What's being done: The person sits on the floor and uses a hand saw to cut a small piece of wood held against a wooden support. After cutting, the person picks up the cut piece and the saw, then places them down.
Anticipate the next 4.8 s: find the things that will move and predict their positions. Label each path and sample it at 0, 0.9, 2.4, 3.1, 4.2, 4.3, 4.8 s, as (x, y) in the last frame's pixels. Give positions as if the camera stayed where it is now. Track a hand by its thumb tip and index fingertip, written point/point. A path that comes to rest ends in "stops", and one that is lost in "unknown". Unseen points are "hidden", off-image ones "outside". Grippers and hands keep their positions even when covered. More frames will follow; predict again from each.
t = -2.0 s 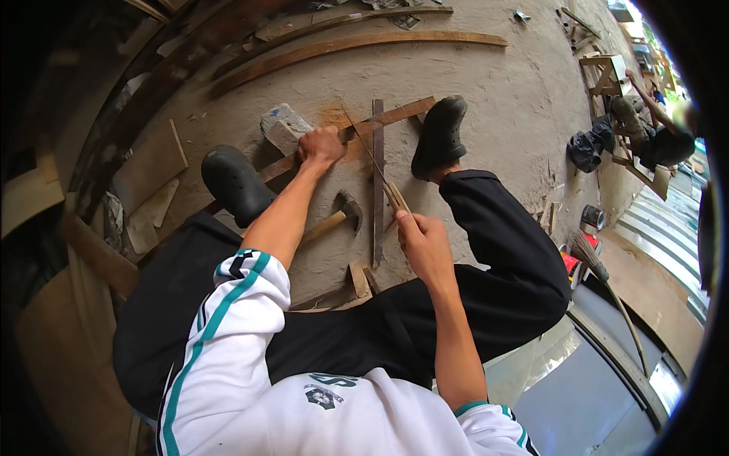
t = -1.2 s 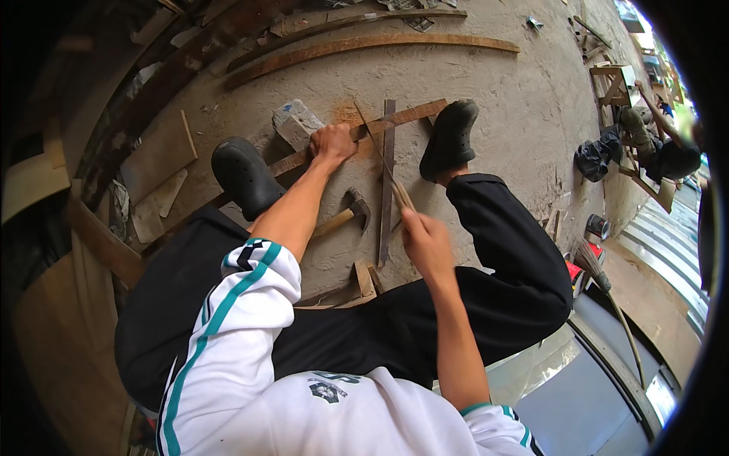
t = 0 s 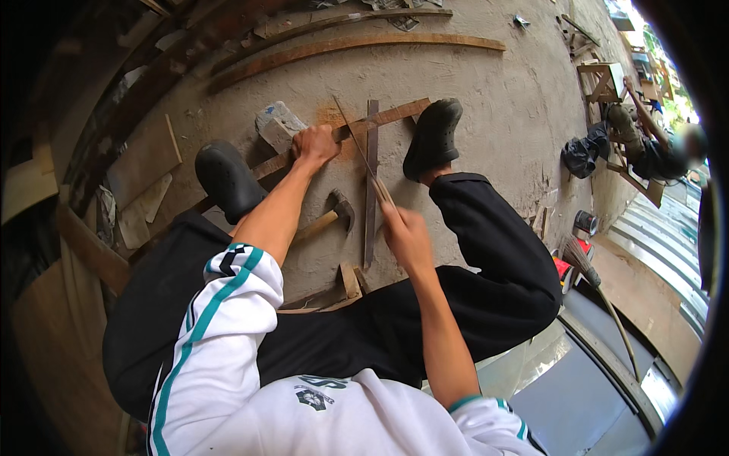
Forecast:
hand saw with wooden handle: (372, 176) (371, 153) (374, 191) (365, 163) (372, 181) (362, 148) (364, 146)
right hand: (384, 202)/(386, 230) (386, 171)/(387, 200) (388, 223)/(392, 253) (375, 189)/(380, 214) (389, 211)/(392, 242) (379, 177)/(383, 205) (375, 171)/(378, 200)

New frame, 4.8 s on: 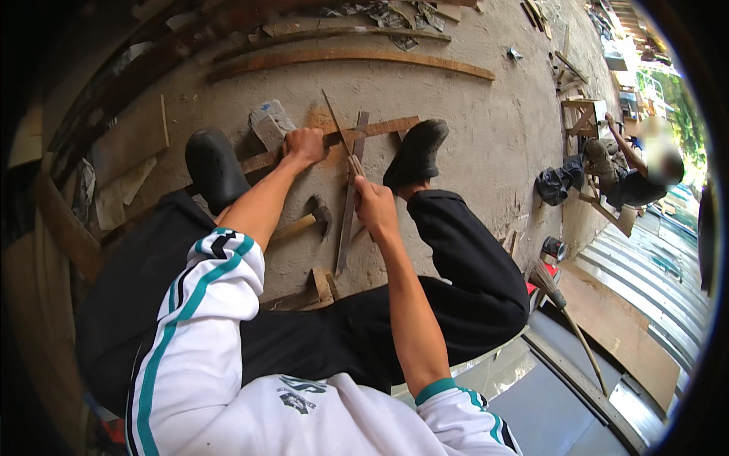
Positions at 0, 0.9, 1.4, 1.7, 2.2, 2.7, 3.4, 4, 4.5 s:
hand saw with wooden handle: (350, 155) (349, 157) (354, 167) (363, 193) (355, 161) (356, 158) (364, 208) (349, 154) (356, 180)
right hand: (357, 179)/(357, 208) (358, 184)/(358, 209) (366, 196)/(365, 225) (380, 225)/(377, 254) (365, 192)/(363, 219) (365, 188)/(364, 215) (378, 234)/(376, 262) (358, 180)/(355, 207) (371, 209)/(369, 234)

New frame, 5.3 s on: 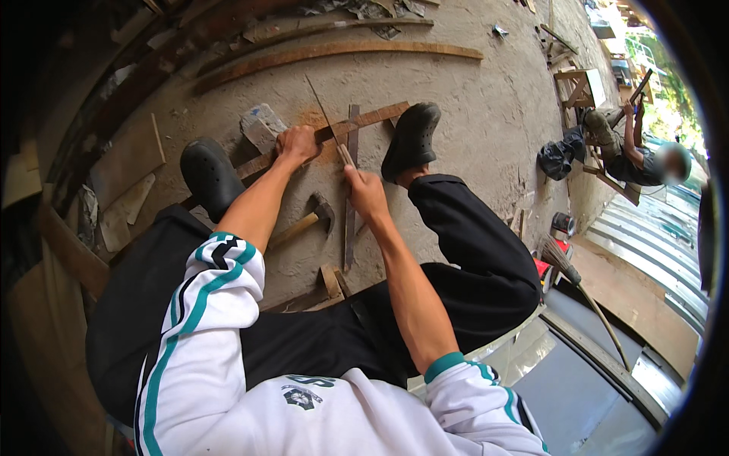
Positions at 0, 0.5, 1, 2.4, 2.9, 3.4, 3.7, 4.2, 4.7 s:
hand saw with wooden handle: (339, 145) (338, 145) (341, 150) (340, 153) (348, 170) (363, 200) (346, 161) (347, 171) (356, 200)
right hand: (352, 173)/(354, 199) (352, 173)/(355, 199) (355, 177)/(360, 206) (354, 181)/(358, 209) (367, 202)/(369, 229) (376, 221)/(380, 249) (361, 195)/(365, 220) (363, 205)/(367, 230) (368, 224)/(373, 248)

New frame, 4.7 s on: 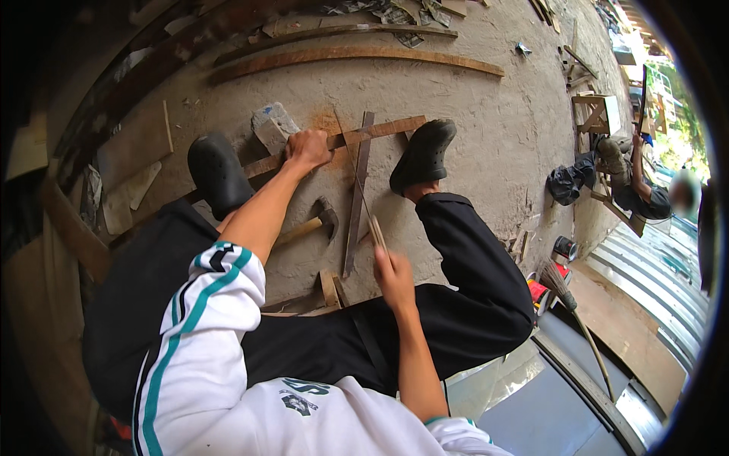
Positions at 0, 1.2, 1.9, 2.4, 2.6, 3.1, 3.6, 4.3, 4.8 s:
hand saw with wooden handle: (369, 213) (371, 193) (376, 211) (373, 203) (365, 178) (368, 210) (380, 224) (365, 195) (366, 200)
right hand: (377, 239)/(379, 263) (383, 224)/(383, 253) (383, 232)/(384, 263) (387, 230)/(388, 263) (376, 208)/(377, 238) (377, 234)/(378, 264) (391, 247)/(390, 278) (372, 221)/(374, 248) (372, 230)/(375, 259)

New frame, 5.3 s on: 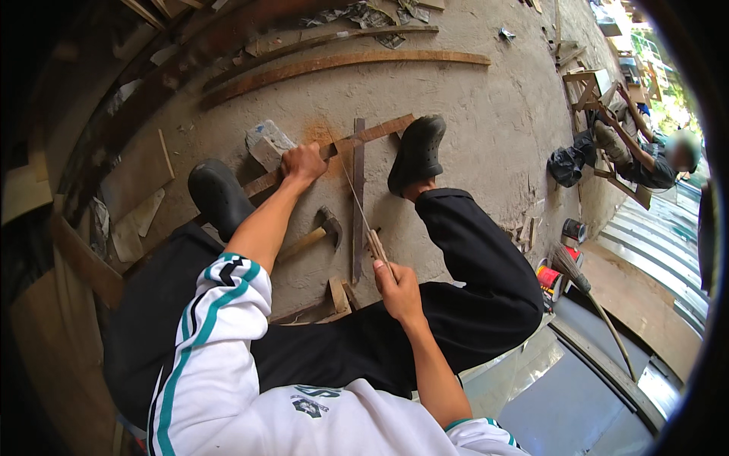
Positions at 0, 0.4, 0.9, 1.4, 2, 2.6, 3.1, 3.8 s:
hand saw with wooden handle: (369, 229) (368, 218) (370, 228) (368, 217) (354, 171) (359, 198) stops
right hand: (375, 252)/(381, 279) (380, 239)/(385, 270) (380, 246)/(382, 276) (381, 241)/(384, 270) (365, 201)/(369, 225) (373, 229)/(378, 257) stops

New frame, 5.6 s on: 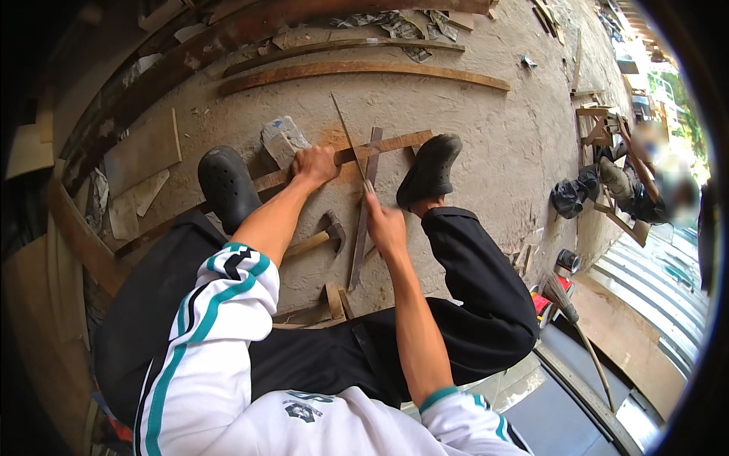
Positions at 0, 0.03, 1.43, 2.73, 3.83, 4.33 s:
hand saw with wooden handle: (362, 176) (360, 172) (361, 180) (366, 213) (375, 242) (374, 237)
right hand: (373, 202)/(377, 232) (371, 199)/(375, 229) (354, 207)/(363, 212) (372, 244)/(380, 254) (384, 264)/(385, 277) (380, 262)/(381, 273)

